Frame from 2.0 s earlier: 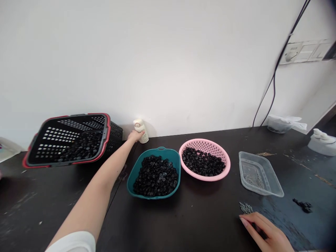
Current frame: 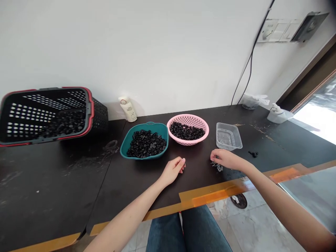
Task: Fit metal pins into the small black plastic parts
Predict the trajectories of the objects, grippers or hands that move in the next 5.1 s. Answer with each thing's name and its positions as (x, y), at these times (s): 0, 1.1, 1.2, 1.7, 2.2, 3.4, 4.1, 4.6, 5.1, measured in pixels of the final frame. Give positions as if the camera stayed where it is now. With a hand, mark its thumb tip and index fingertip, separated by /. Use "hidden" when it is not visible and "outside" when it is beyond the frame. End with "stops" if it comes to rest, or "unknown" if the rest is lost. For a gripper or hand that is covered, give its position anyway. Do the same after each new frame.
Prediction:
left hand: (185, 160)/(185, 168) (181, 158)/(181, 159) (180, 157)/(181, 159) (179, 159)/(178, 155) (181, 160)/(180, 158) (181, 158)/(183, 155) (181, 159)/(182, 156) stops
right hand: (215, 158)/(215, 161) (184, 159)/(185, 159) (184, 159)/(186, 159) (183, 158)/(189, 158) (184, 159)/(188, 161) (186, 158)/(190, 159) (185, 158)/(184, 157) (184, 151)/(184, 149) (183, 135)/(184, 136)

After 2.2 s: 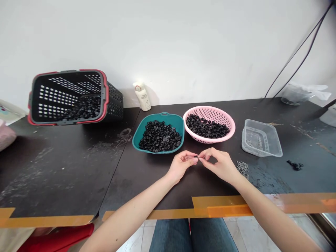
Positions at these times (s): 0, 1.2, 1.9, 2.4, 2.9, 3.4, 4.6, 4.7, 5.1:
small black plastic cap: hidden hidden hidden hidden hidden (201, 136) (196, 154) stops
right hand: (202, 160)/(207, 163) (206, 159)/(210, 162) (204, 159)/(203, 158) (204, 151)/(204, 148) (201, 130)/(202, 131) (204, 138)/(199, 131) (198, 157)/(197, 151) stops

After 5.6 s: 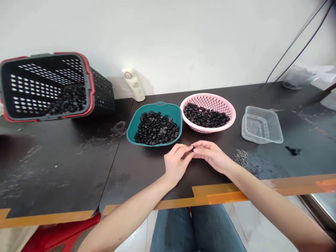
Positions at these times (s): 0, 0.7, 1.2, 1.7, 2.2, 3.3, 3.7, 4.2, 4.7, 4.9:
small black plastic part: (193, 148) (193, 146) (193, 146) (193, 148) (194, 149) (194, 150) (193, 151) (190, 153) (139, 156) (139, 156)
left hand: (194, 153)/(193, 148) (192, 151)/(193, 143) (192, 152)/(195, 143) (193, 153)/(195, 146) (194, 153)/(196, 146) (194, 154)/(196, 148) (195, 155)/(196, 149) (190, 158)/(192, 153) (134, 158)/(133, 153) (142, 137)/(143, 132)
right hand: (195, 150)/(193, 146) (197, 147)/(195, 144) (197, 147)/(196, 145) (198, 149)/(197, 147) (198, 150)/(199, 147) (198, 151)/(202, 148) (198, 152)/(209, 151) (197, 152)/(198, 151) (202, 156)/(200, 153) (227, 156)/(225, 154)

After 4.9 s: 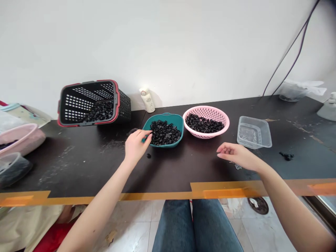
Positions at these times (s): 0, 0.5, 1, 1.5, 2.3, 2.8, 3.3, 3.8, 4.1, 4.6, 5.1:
small black plastic part: hidden hidden (203, 158) (190, 146) (191, 146) hidden hidden hidden (198, 166) stops
left hand: (152, 138)/(153, 134) (169, 135)/(169, 133) (203, 159)/(202, 157) (194, 149)/(191, 146) (194, 148)/(193, 148) (197, 160)/(197, 161) (201, 173)/(200, 172) (202, 168)/(201, 167) (200, 169)/(200, 166) (191, 163)/(192, 160) (191, 164)/(193, 161)
right hand: (219, 155)/(219, 154) (234, 161)/(233, 162) (231, 152)/(230, 154) (197, 144)/(196, 145) (196, 147)/(196, 149) (198, 162)/(199, 161) (203, 176)/(204, 168) (204, 172)/(201, 165) (204, 177)/(199, 166) (202, 115)/(200, 121) (190, 122)/(191, 121)

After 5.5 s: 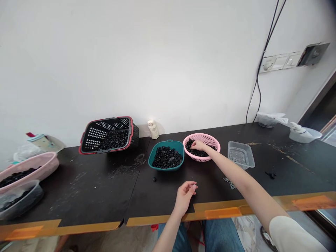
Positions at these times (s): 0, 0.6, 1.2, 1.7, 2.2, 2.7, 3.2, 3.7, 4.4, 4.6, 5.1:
small black plastic part: (196, 185) (194, 167) (192, 148) (192, 153) (192, 160) stops
small black plastic cap: hidden hidden (196, 150) (197, 149) (194, 159) stops
left hand: (195, 185)/(197, 184) (196, 187)/(198, 186) (193, 152)/(191, 147) (193, 156)/(193, 152) (192, 162)/(191, 160) (193, 162)/(192, 159) (193, 162)/(192, 160) (192, 163)/(192, 162) (193, 163)/(193, 158) stops
right hand: (190, 148)/(191, 147) (199, 146)/(196, 145) (200, 149)/(198, 146) (197, 152)/(197, 147) (195, 161)/(194, 156) (196, 160)/(195, 157) (195, 160)/(194, 157) (194, 161)/(192, 159) (196, 158)/(194, 157) stops

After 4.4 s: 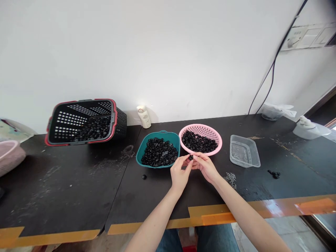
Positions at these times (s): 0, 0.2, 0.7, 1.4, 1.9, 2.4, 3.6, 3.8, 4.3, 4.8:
small black plastic part: (191, 157) (191, 158) (192, 158) (193, 159) (192, 160) (191, 161) (175, 184) (143, 192) (140, 192) (143, 189)
left hand: (191, 162)/(190, 156) (191, 163)/(191, 157) (191, 163)/(192, 157) (191, 164)/(193, 158) (191, 164)/(193, 159) (192, 163)/(193, 156) (173, 187)/(175, 182) (152, 187)/(152, 185) (146, 188)/(145, 187) (137, 168)/(135, 164)
right hand: (194, 158)/(192, 155) (195, 158)/(192, 155) (195, 158)/(193, 156) (196, 160)/(196, 157) (195, 160)/(202, 161) (193, 164)/(202, 162) (181, 184)/(179, 180) (180, 182)/(180, 181) (181, 180)/(181, 180) (209, 183)/(206, 179)

